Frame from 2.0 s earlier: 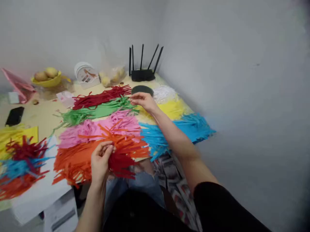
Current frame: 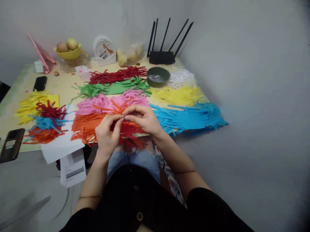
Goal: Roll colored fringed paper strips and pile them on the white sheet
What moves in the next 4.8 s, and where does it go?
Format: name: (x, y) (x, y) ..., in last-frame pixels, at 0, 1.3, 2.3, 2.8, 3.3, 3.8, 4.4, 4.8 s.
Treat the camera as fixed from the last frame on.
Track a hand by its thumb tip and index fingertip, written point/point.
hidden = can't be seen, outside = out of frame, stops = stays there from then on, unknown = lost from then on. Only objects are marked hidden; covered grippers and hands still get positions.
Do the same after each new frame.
red fringed paper strip: (127, 131) (127, 133) (39, 113) (50, 107) (48, 109) stops
left hand: (123, 120)/(124, 119) (123, 122)/(119, 121) (21, 107)/(26, 102) (61, 106)/(63, 104) (107, 104)/(109, 103) (110, 107)/(115, 106) (113, 111)/(114, 109) (113, 110)/(114, 109)
right hand: (124, 118)/(123, 116) (127, 119)/(127, 121) (121, 117)/(119, 112) (153, 105)/(151, 106) (125, 108)/(123, 105) (121, 106)/(116, 106) (124, 108)/(122, 107) (122, 107)/(120, 107)

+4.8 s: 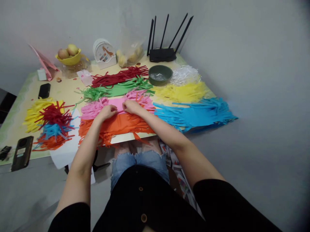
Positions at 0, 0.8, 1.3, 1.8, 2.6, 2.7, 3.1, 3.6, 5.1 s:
pink fringed paper strip: (119, 106) (120, 104) (122, 105) (121, 104) (1, 97) outside (103, 121) (116, 120) (140, 100)
left hand: (118, 112)/(118, 111) (120, 111)/(120, 109) (118, 109)/(118, 108) (117, 108)/(118, 107) outside outside (96, 120)/(101, 119) (111, 121)/(100, 121) (135, 102)/(129, 106)

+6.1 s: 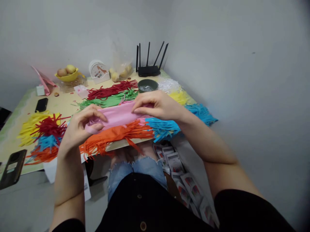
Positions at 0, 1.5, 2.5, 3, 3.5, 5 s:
pink fringed paper strip: (118, 115) (120, 118) stops
left hand: (106, 122)/(105, 122) (108, 123)/(107, 124) (110, 120)/(110, 120) (109, 122)/(110, 125) (115, 123)/(112, 123) (120, 121)/(120, 118)
right hand: (135, 111)/(134, 114) (138, 116)/(135, 118) (133, 115)/(131, 114) (133, 118)/(129, 119) (134, 118)/(132, 118) (122, 123)/(122, 124)

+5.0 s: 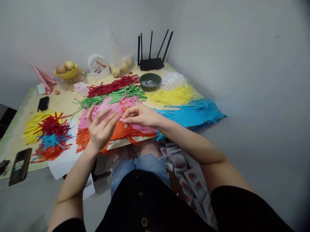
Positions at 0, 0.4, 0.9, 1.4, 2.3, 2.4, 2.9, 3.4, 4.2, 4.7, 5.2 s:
pink fringed paper strip: (120, 120) (120, 111) (119, 128) (118, 118) (119, 121) (118, 125) (118, 131) (118, 133) (119, 133) (114, 137) (104, 145)
left hand: (120, 121)/(119, 118) (121, 112)/(123, 109) (111, 123)/(113, 125) (108, 104)/(108, 106) (117, 116)/(116, 115) (116, 118)/(115, 118) (115, 125)/(115, 125) (116, 126)/(117, 127) (117, 126)/(116, 126) (113, 131)/(110, 129) (99, 134)/(100, 134)
right hand: (120, 124)/(121, 124) (120, 112)/(119, 112) (147, 73)/(147, 75) unknown

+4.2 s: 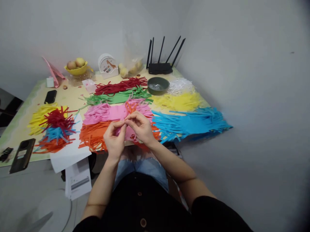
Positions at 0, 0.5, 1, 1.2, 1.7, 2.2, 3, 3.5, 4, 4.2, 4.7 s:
pink fringed paper strip: (127, 131) (121, 135) (109, 141) (107, 135) (45, 116) (51, 115) stops
pink fringed paper strip: (117, 111) (117, 111) (117, 111) (117, 111) (117, 111) (120, 112) (116, 112) (97, 100) (26, 82) (103, 113) (121, 117)
left hand: (125, 124)/(124, 124) (121, 128)/(118, 126) (107, 130)/(106, 130) (103, 127)/(104, 127) (74, 109)/(71, 110) (118, 117)/(119, 117) (112, 109)/(113, 108) (92, 98)/(91, 98) (37, 92)/(35, 88) (95, 109)/(96, 108) (118, 120)/(113, 122)
right hand: (124, 121)/(125, 122) (120, 125)/(120, 129) (107, 121)/(108, 124) (104, 117)/(104, 120) (127, 116)/(125, 117) (126, 114)/(124, 115) (120, 118)/(117, 113) unknown

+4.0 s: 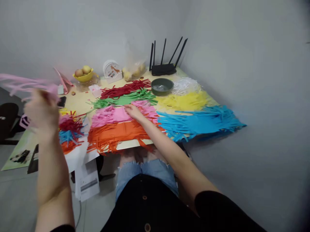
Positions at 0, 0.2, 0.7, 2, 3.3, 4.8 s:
pink fringed paper strip: (43, 90) (109, 115) (128, 119) (135, 119) (140, 121) (134, 117)
left hand: (51, 99)/(50, 95) (102, 112)/(102, 110) (124, 121)/(119, 123) (126, 126)/(120, 121) (134, 125)/(132, 126) (125, 123)/(119, 118)

